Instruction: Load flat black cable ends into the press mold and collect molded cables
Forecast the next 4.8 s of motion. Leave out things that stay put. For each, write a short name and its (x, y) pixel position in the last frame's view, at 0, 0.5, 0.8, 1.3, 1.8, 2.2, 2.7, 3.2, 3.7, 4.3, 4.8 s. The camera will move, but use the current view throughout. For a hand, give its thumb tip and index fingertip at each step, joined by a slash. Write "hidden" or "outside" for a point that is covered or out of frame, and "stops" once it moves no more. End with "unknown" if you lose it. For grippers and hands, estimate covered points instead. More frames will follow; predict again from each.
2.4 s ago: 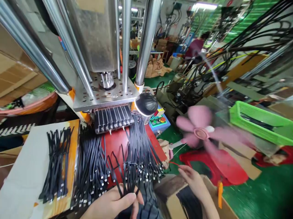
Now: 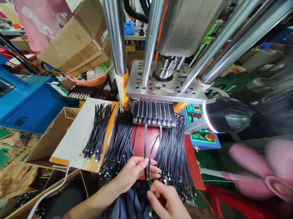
flat black cable: (145, 157) (157, 157) (147, 161) (143, 155) (142, 117) (140, 112) (142, 113) (142, 112) hidden hidden hidden
flat black cable: (149, 170) (159, 160) (152, 164) (147, 155) (146, 117) (142, 112) (144, 113) (145, 112) hidden hidden hidden
left hand: (149, 157)/(155, 165) (154, 174)/(157, 171) (159, 146)/(157, 152) (155, 145)/(153, 153) (138, 101)/(140, 100) (134, 124)/(140, 119) (137, 125)/(141, 119) (143, 131)/(144, 116) (142, 104)/(141, 101) (125, 135)/(122, 141) (136, 150)/(130, 154)
right hand: (151, 191)/(156, 203) (150, 162)/(148, 170) (148, 166)/(141, 165) (142, 157)/(149, 169) (141, 118)/(150, 126) (137, 107)/(142, 113) (139, 107)/(142, 108) (148, 115)/(141, 111) (147, 101)/(144, 97) (162, 156)/(168, 158) (165, 156)/(164, 163)

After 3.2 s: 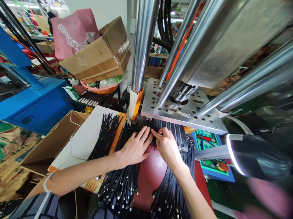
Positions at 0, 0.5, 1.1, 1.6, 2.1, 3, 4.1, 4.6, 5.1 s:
flat black cable: hidden hidden hidden (140, 171) (156, 186) (154, 196) (164, 160) (159, 134) (162, 133)
flat black cable: hidden hidden hidden hidden hidden (169, 195) (168, 160) (162, 135) (164, 135)
left hand: (151, 151)/(153, 134) (152, 121)/(150, 117) (130, 152)/(126, 157) (145, 177)/(137, 180) (161, 203)/(156, 215) (171, 184)/(162, 186) (154, 124)/(154, 126) (153, 144)/(157, 139) (158, 152)/(161, 138)
right hand: (158, 134)/(151, 128) (157, 118)/(153, 113) (171, 184)/(175, 186) (174, 187)/(173, 194) unknown

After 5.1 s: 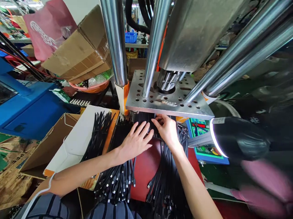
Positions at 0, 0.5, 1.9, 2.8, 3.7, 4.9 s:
flat black cable: hidden hidden hidden (150, 179) (150, 186) (161, 128)
flat black cable: hidden hidden hidden (154, 180) (153, 186) (164, 129)
left hand: (151, 145)/(153, 131) (152, 122)/(151, 115) (121, 149)/(119, 157) (148, 209)/(143, 217) (158, 176)/(156, 178) (159, 143)/(160, 133)
right hand: (154, 120)/(154, 119) (156, 117)/(152, 112) (162, 189)/(165, 200) (148, 211)/(150, 217) (150, 186)/(148, 195) (161, 120)/(164, 125)

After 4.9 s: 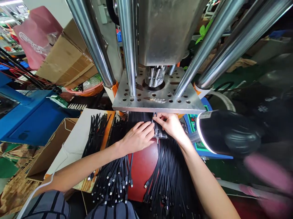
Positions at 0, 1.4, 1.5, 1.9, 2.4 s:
flat black cable: hidden hidden hidden (125, 168) (138, 210)
left hand: (153, 142)/(155, 131) (130, 148)/(127, 149) (122, 157)/(118, 158) (127, 170)/(123, 174) (149, 193)/(142, 197)
right hand: (153, 117)/(157, 122) (170, 151)/(174, 145) (167, 166)/(174, 166) (163, 182)/(165, 191) (142, 213)/outside

